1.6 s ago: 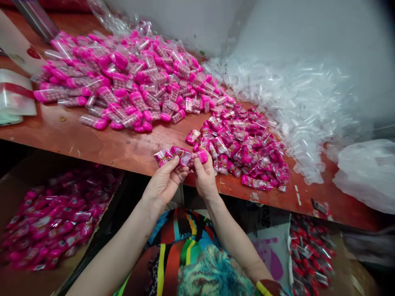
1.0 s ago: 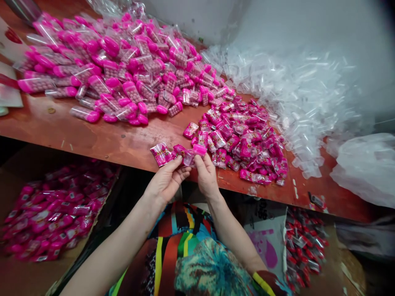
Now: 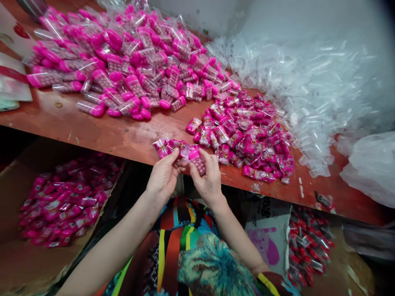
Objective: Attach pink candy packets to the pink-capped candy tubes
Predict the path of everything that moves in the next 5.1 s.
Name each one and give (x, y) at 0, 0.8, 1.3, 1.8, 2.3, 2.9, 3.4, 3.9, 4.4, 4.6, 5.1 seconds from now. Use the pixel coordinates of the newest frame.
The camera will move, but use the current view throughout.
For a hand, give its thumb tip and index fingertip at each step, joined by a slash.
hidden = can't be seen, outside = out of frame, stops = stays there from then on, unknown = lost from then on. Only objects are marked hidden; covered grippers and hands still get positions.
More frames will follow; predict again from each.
pink-capped candy tube: (197, 161) (193, 163) (193, 165) (193, 159) (203, 147) hidden hidden hidden hidden hidden hidden
pink printed candy packet: (182, 150) (184, 150) (185, 150) (187, 152) (203, 147) hidden hidden hidden hidden hidden hidden
pink printed candy packet: hidden hidden hidden hidden hidden (197, 160) (198, 157) (181, 147) (184, 147) (184, 143) (164, 126)
left hand: (180, 150)/(181, 153) (191, 155)/(187, 166) (190, 156)/(185, 168) (195, 161)/(191, 175) (198, 166)/(203, 171) (191, 159)/(194, 160) (192, 159)/(192, 162) (186, 159)/(188, 161) (186, 152)/(187, 160) (186, 147)/(184, 159) (170, 130)/(165, 143)
right hand: (192, 165)/(198, 148) (186, 170)/(194, 151) (185, 171)/(193, 151) (194, 163)/(195, 152) (210, 153)/(206, 154) (196, 174)/(201, 162) (198, 168)/(200, 166) (185, 147)/(187, 150) (190, 156)/(192, 151) (193, 147)/(195, 141) (172, 131)/(170, 126)

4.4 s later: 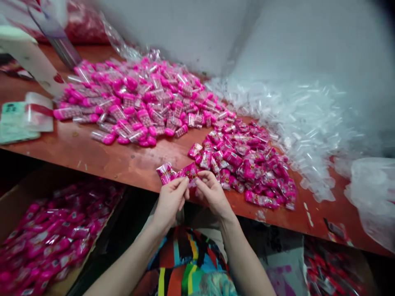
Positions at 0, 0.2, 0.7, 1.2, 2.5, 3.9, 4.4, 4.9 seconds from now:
pink-capped candy tube: hidden hidden hidden (183, 130) (189, 181) (202, 186) stops
pink printed candy packet: (189, 173) (189, 169) (171, 153) (150, 148) (178, 168) (191, 174) stops
left hand: (191, 178)/(192, 186) (191, 174)/(189, 185) (177, 158)/(172, 170) (154, 150)/(150, 157) (179, 170)/(179, 172) (201, 180)/(197, 191) (203, 183)/(199, 192) (203, 184)/(199, 194)
right hand: (195, 181)/(197, 176) (198, 173)/(199, 166) (178, 158)/(176, 152) (180, 128)/(187, 127) (191, 189)/(194, 173) (201, 190)/(202, 178) stops

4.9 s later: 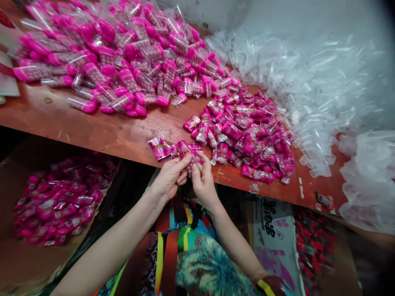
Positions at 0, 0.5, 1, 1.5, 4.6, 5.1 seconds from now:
left hand: (196, 158)/(191, 168) (199, 167)/(196, 178) (187, 163)/(190, 169) (180, 160)/(181, 167) unknown
right hand: (195, 165)/(197, 154) (199, 161)/(196, 154) (198, 157)/(193, 150) (184, 155)/(183, 154) unknown

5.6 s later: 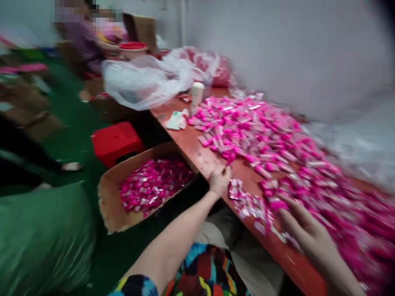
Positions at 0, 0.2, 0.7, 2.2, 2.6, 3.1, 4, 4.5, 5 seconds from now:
pink-capped candy tube: hidden (282, 219) (289, 257) (279, 237) (279, 218) (278, 210) (276, 204) (279, 206) hidden
pink printed candy packet: hidden hidden (261, 216) (275, 211) (276, 203) (273, 198) (273, 199) (277, 202) hidden
left hand: (232, 167)/(231, 176) (233, 167)/(231, 175) (257, 215)/(252, 215) (279, 219)/(270, 226) (282, 208)/(270, 213) (280, 201)/(271, 211) (284, 213)/(273, 221) (282, 210)/(276, 221) (280, 220)/(273, 222)

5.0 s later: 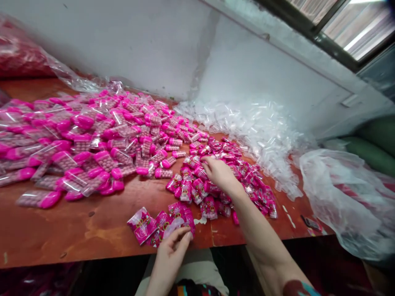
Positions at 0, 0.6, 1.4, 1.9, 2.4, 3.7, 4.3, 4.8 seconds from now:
pink printed candy packet: hidden hidden hidden (189, 231) (192, 238) (172, 226) (133, 218) (129, 219)
left hand: (192, 233)/(191, 230) (189, 236)/(193, 238) (172, 253)/(175, 264) (193, 248)/(194, 244) (189, 243)/(189, 258) (179, 229)/(173, 250) (136, 222)/(126, 239) (133, 221)/(120, 235)
right hand: (204, 162)/(201, 160) (177, 154)/(183, 150) (189, 219)/(185, 217) (197, 251)/(190, 239) (204, 248)/(196, 243) (183, 228)/(179, 218) (174, 176)/(161, 169) (166, 207)/(162, 199)

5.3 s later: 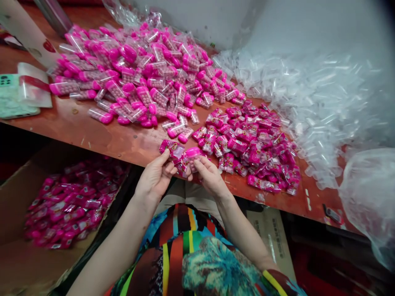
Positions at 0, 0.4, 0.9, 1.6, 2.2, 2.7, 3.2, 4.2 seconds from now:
pink-capped candy tube: (193, 156) (200, 160) (203, 162) (200, 166) (200, 168) (201, 166) (199, 160) (196, 155)
pink printed candy packet: (173, 151) (182, 154) (187, 154) (190, 156) (192, 156) (193, 156) (197, 158) (195, 153)
left hand: (173, 150)/(167, 157) (180, 153)/(176, 158) (186, 153)/(183, 158) (189, 155)/(186, 164) (199, 160)/(193, 168) (200, 162)/(196, 171) (203, 170)/(196, 184) (199, 149)/(191, 145)
right hand: (195, 161)/(191, 166) (203, 165)/(196, 165) (204, 170)/(205, 155) (196, 176)/(202, 161) (200, 175)/(203, 159) (200, 170)/(202, 158) (200, 172)/(194, 168) (200, 165)/(199, 152)

